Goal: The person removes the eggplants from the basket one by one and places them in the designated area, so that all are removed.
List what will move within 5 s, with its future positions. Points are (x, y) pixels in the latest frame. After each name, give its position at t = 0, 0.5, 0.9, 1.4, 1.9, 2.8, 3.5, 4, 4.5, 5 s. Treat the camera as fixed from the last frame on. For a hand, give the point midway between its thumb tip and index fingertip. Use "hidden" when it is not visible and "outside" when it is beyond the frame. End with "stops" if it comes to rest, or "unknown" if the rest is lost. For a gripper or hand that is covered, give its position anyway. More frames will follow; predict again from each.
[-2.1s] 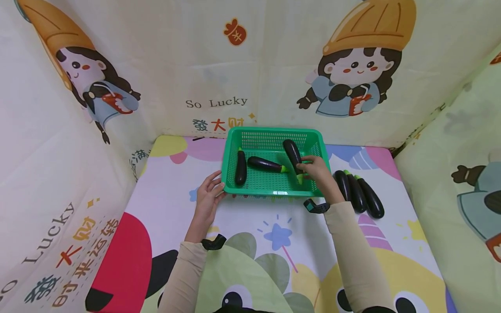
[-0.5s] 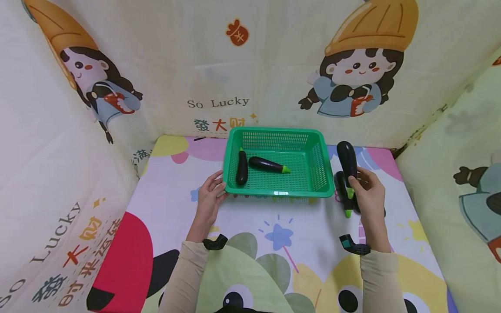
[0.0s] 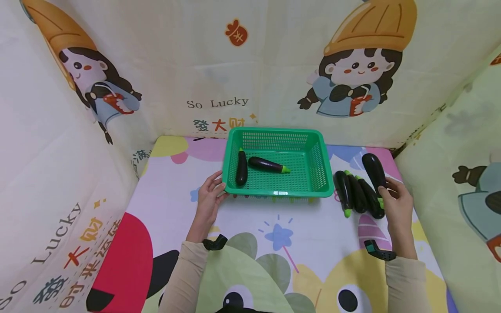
dark purple eggplant: (376, 174) (384, 180) (381, 187) stops
right hand: (386, 181) (395, 187) (391, 194) (390, 197) (392, 197) (393, 200) (395, 190) (375, 176) (341, 168) (304, 166)

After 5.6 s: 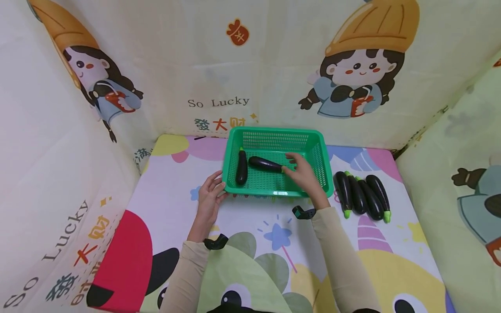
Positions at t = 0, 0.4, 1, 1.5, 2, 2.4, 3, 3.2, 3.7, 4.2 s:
dark purple eggplant: (266, 164) (266, 164) (267, 165) (267, 165) (267, 166) (266, 167) (267, 160) (269, 158) (274, 156) (284, 154)
right hand: (284, 160) (280, 162) (280, 168) (282, 172) (282, 174) (282, 174) (282, 171) (284, 169) (290, 168) (301, 168)

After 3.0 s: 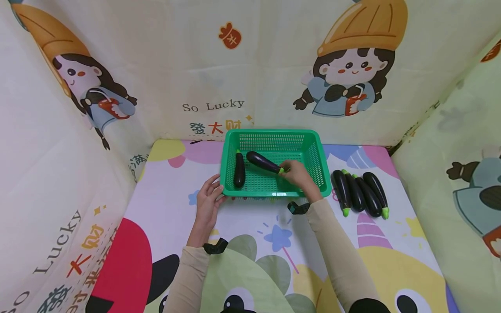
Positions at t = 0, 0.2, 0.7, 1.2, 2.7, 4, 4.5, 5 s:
dark purple eggplant: (264, 162) (265, 159) (271, 157) (280, 155) (346, 185) (332, 195) stops
right hand: (279, 171) (281, 170) (287, 168) (298, 168) (356, 207) (341, 213) stops

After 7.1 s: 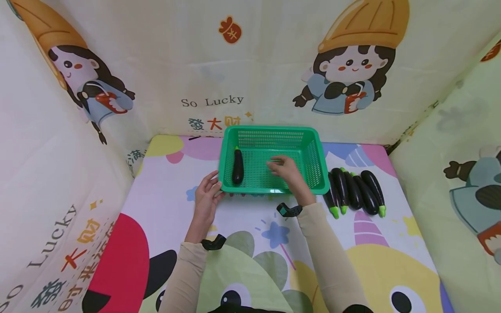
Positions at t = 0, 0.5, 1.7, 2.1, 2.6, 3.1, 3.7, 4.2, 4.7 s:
dark purple eggplant: (238, 166) (238, 166) (238, 166) (240, 165) (249, 161) (266, 158) (291, 136) (317, 135) (342, 137)
right hand: (269, 161) (247, 162) (239, 167) (241, 165) (251, 160) (267, 155) (296, 137) (326, 136) (350, 139)

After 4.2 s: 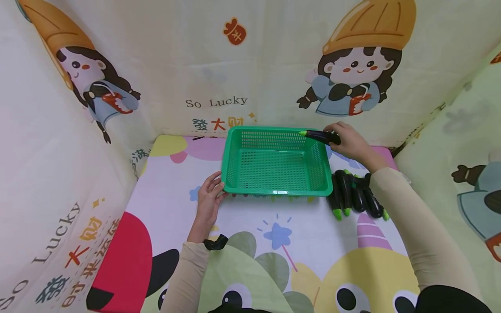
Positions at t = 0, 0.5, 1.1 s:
dark purple eggplant: (321, 136) (346, 139) (344, 155)
right hand: (329, 137) (355, 141) (352, 155)

